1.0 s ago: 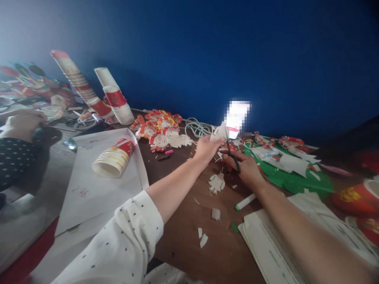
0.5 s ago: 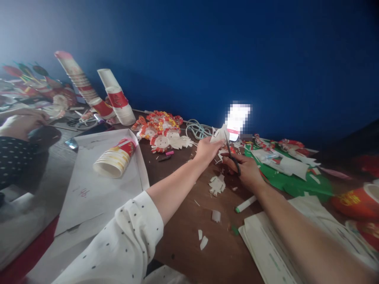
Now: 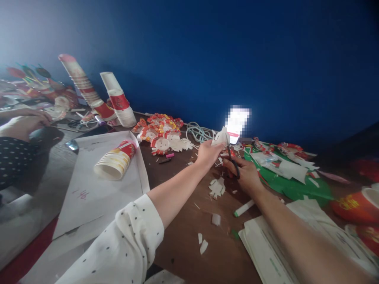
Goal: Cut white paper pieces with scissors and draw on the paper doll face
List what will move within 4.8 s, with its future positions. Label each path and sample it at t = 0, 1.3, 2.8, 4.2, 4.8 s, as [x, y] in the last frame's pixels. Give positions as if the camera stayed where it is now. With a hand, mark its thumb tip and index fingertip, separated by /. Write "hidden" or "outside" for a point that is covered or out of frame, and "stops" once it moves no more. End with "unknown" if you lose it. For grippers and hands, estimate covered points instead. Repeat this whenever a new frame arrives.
right hand: [223, 159]/[221, 159] [226, 158]/[221, 160] [224, 159]/[228, 169] stops

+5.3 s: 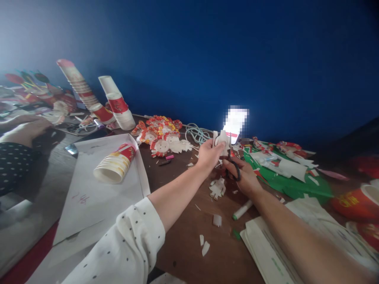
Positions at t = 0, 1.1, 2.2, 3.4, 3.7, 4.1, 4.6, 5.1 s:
right hand: [223, 161]/[221, 165] [222, 161]/[224, 167] [224, 160]/[225, 168] [226, 159]/[226, 169] [227, 159]/[227, 169] [226, 159]/[228, 170] [225, 160]/[224, 164] [225, 160]/[224, 163]

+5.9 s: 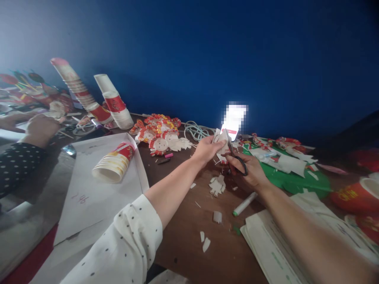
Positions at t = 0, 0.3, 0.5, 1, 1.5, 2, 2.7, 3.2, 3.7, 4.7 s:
black-handled scissors: [232, 154] [233, 154] [233, 154] [232, 154] [230, 155] [224, 160] [248, 145] [247, 145] [245, 145] [250, 144]
white paper doll cutout: [222, 140] [222, 140] [221, 141] [221, 141] [220, 140] [207, 132] [228, 147] [229, 149] [229, 148] [221, 146]
left hand: [226, 141]/[225, 142] [226, 140]/[224, 141] [225, 140]/[224, 141] [225, 141]/[224, 143] [223, 139]/[222, 141] [209, 132]/[209, 135] [229, 147]/[229, 148] [232, 149]/[230, 149] [231, 147]/[230, 148] [219, 140]/[220, 141]
right hand: [226, 156]/[228, 166] [227, 156]/[222, 158] [227, 157]/[222, 158] [226, 157]/[222, 158] [225, 159]/[220, 158] [218, 165]/[217, 163] [235, 148]/[237, 143] [233, 150]/[237, 145] [230, 151]/[235, 145] [234, 149]/[238, 144]

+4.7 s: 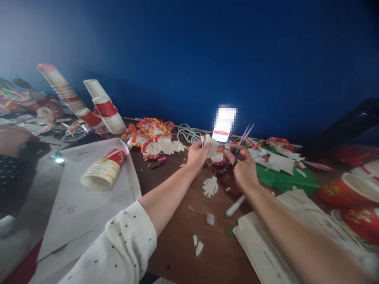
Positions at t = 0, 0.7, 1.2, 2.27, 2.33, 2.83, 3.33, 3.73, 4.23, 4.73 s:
black-handled scissors: [239, 145] [240, 147] [238, 149] [238, 146] [238, 146] [236, 146] [238, 146] [241, 146] [234, 149] [218, 157]
white paper doll cutout: [213, 148] [220, 149] [221, 148] [217, 147] [218, 146] [218, 147] [223, 149] [225, 148] [214, 137] [209, 131]
left hand: [210, 143]/[211, 143] [220, 148]/[217, 148] [220, 147]/[217, 147] [215, 147]/[214, 145] [215, 148]/[214, 145] [214, 147]/[213, 146] [218, 147]/[215, 149] [219, 148]/[217, 150] [215, 143]/[212, 145] [209, 138]/[209, 139]
right hand: [225, 151]/[229, 146] [226, 152]/[230, 145] [225, 152]/[229, 146] [224, 152]/[228, 146] [224, 152]/[228, 146] [223, 152]/[227, 147] [226, 151]/[230, 146] [228, 151]/[232, 145] [224, 151]/[223, 149] [212, 162]/[208, 158]

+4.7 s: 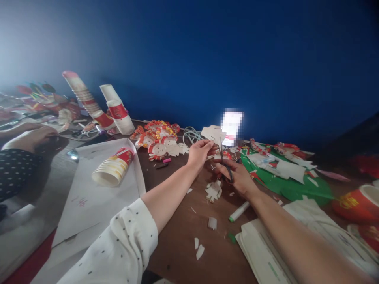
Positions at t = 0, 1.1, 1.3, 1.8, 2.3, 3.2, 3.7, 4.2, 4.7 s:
white paper doll cutout: [214, 135] [219, 138] [219, 138] [221, 139] stops
left hand: [214, 141]/[213, 143] [217, 144]/[217, 147] [218, 144]/[217, 146] [219, 146]/[218, 148] [221, 147]/[219, 151] stops

